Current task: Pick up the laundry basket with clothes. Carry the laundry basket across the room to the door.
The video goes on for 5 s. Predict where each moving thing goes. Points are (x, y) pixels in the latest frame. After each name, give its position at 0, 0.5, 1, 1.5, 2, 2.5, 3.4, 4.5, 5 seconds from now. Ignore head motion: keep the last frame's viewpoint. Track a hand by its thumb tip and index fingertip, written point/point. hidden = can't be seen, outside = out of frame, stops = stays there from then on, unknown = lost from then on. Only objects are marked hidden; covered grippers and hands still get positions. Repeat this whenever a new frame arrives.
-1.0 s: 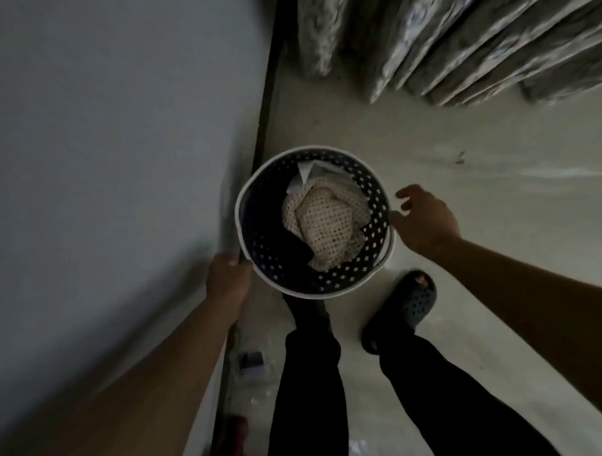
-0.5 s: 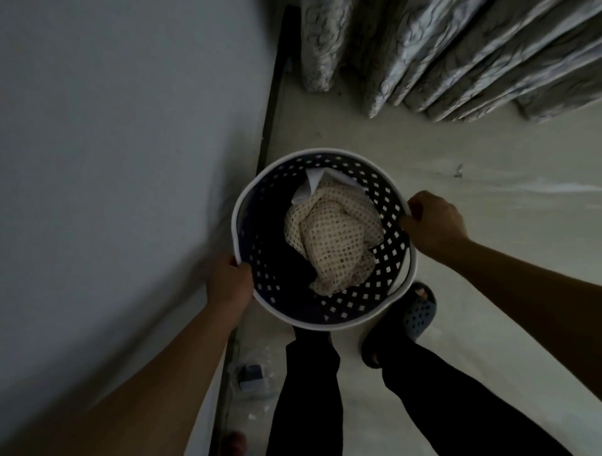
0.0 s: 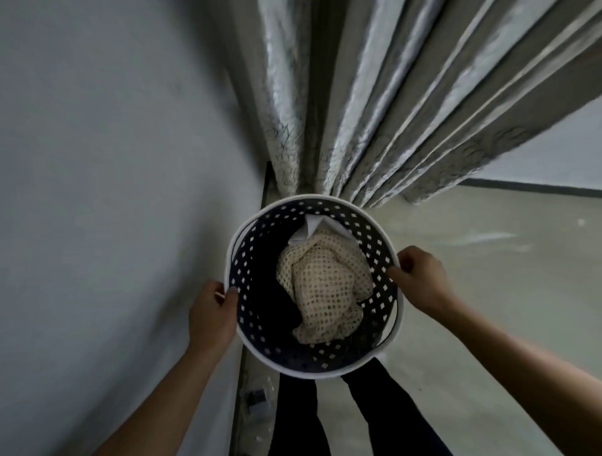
dark perforated laundry basket with clothes: (314, 286) (394, 367) outside outside outside outside hidden hidden hidden
left hand: (234, 286)/(233, 298) (193, 270)/(194, 292) outside/(579, 229) outside outside outside unknown
right hand: (390, 269)/(394, 269) outside outside outside outside outside unknown

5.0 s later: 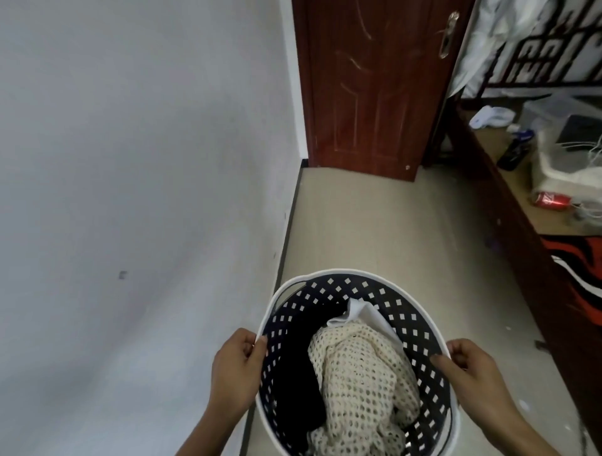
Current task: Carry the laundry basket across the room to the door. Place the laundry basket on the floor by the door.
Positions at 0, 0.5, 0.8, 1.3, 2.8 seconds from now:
dark perforated laundry basket with clothes: (357, 372) (340, 204) (340, 151) (353, 108) (325, 102)
left hand: (263, 333)/(264, 349) (282, 187)/(283, 195) (292, 134)/(292, 142) (315, 102)/(315, 105) (316, 111)/(318, 111)
right hand: (430, 357)/(438, 363) (389, 193)/(392, 196) (384, 149)/(386, 151) (385, 106)/(387, 106) (326, 94)/(326, 96)

